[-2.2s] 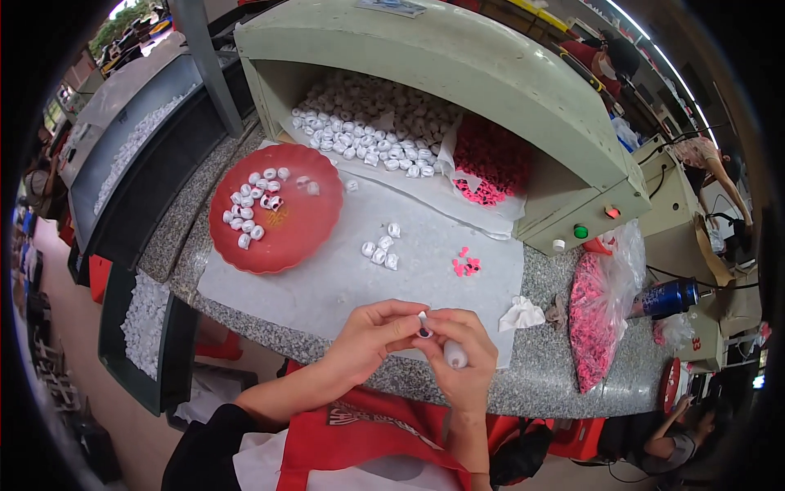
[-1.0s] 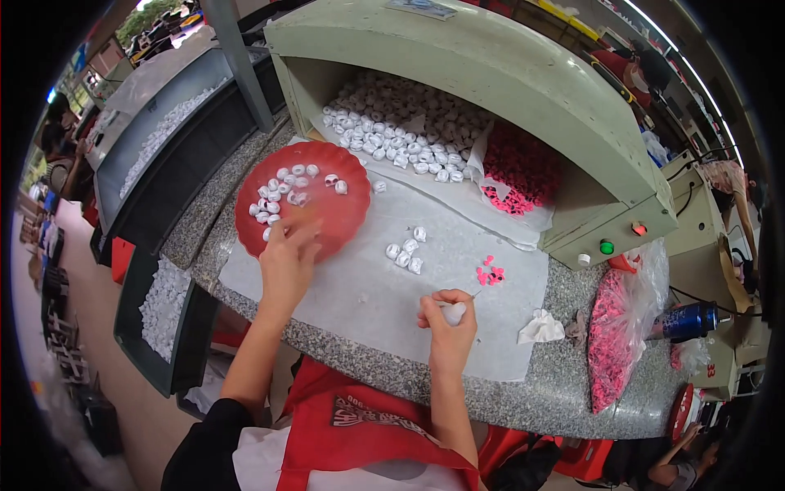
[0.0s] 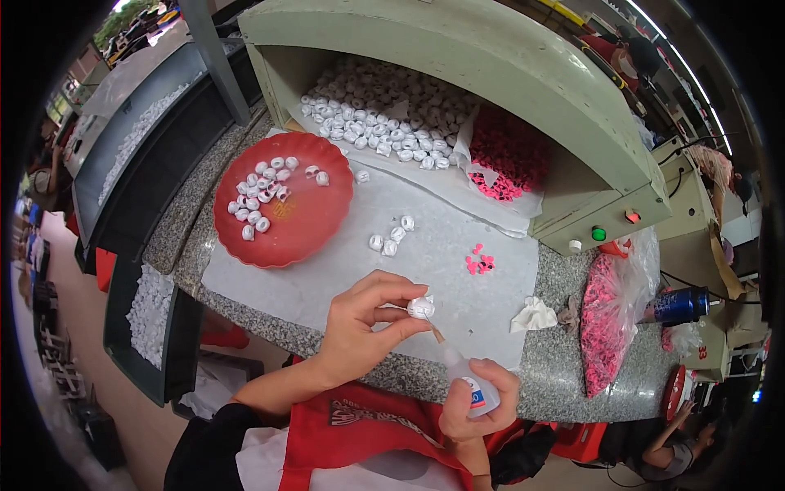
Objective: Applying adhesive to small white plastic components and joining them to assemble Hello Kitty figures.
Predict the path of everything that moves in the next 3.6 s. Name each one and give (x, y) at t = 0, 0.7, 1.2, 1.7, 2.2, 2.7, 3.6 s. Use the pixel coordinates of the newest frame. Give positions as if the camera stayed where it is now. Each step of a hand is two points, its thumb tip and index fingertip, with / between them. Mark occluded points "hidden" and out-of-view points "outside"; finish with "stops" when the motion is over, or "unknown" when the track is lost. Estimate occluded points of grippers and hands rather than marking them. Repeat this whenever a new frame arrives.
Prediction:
small glue bottle with nozzle: (472, 387) (470, 388) (471, 389) (472, 393) (476, 379) (478, 257) (475, 346)
white plastic figure head: (421, 308) (425, 313) (420, 309) (421, 314) (417, 310) (403, 313) (430, 317)
left hand: (417, 325)/(422, 291) (419, 328)/(424, 297) (415, 324)/(421, 291) (412, 331)/(419, 296) (409, 328)/(415, 293) (401, 327)/(407, 296) (421, 331)/(435, 303)
right hand: (455, 376)/(478, 360) (454, 378)/(477, 363) (455, 377)/(475, 361) (457, 382)/(478, 366) (462, 379)/(475, 359) (466, 260)/(484, 257) (432, 330)/(443, 317)

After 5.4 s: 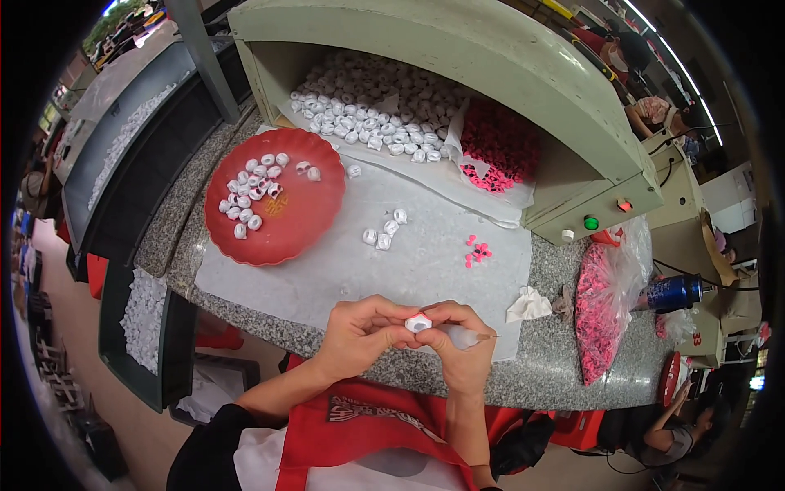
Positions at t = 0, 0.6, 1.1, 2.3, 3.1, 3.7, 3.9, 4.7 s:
small glue bottle with nozzle: (461, 336) (456, 334) (454, 305) (443, 358) (512, 397) (502, 455) (507, 460) (429, 460)
left hand: (407, 331)/(414, 310) (401, 323)/(405, 306) (320, 234)/(311, 210) (392, 411)/(398, 404) (364, 397)/(374, 390) (396, 451)/(409, 446) (389, 453)/(395, 446) (393, 442)/(396, 426)
right hand: (418, 336)/(431, 314) (411, 328)/(421, 310) (424, 299)/(442, 282) (436, 358)/(457, 345) (507, 399)/(527, 387) (497, 458)/(514, 447) (501, 462)/(518, 452) (412, 461)/(430, 452)

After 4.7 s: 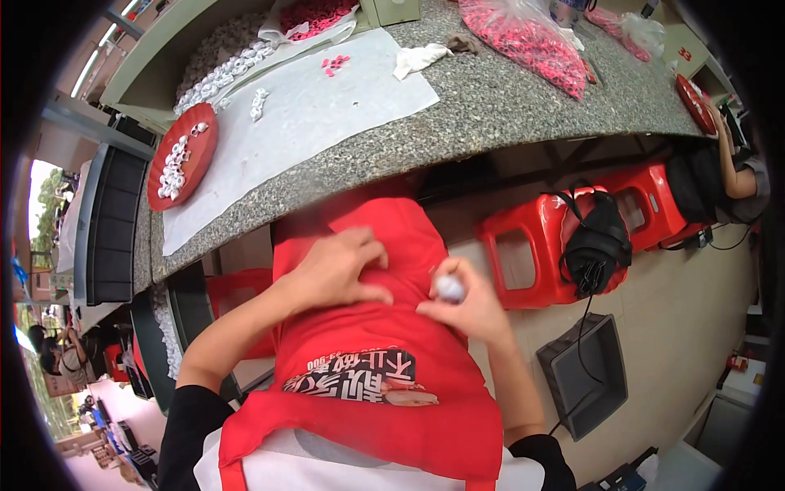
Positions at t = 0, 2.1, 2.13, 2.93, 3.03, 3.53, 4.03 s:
small glue bottle with nozzle: (449, 288) (450, 265) (449, 266) (462, 242) (462, 229) (473, 208) (484, 195)
left hand: (387, 287)/(378, 263) (375, 287)/(377, 275) (375, 286)/(378, 274) (293, 244)/(289, 252) (295, 245)/(282, 256) (222, 275)/(217, 281) (298, 232)/(292, 225)
right hand: (427, 300)/(442, 275) (423, 271)/(430, 263) (423, 272)/(429, 264) (440, 248)/(448, 237) (437, 236)/(445, 226) (451, 195)/(457, 194) (467, 188)/(470, 191)

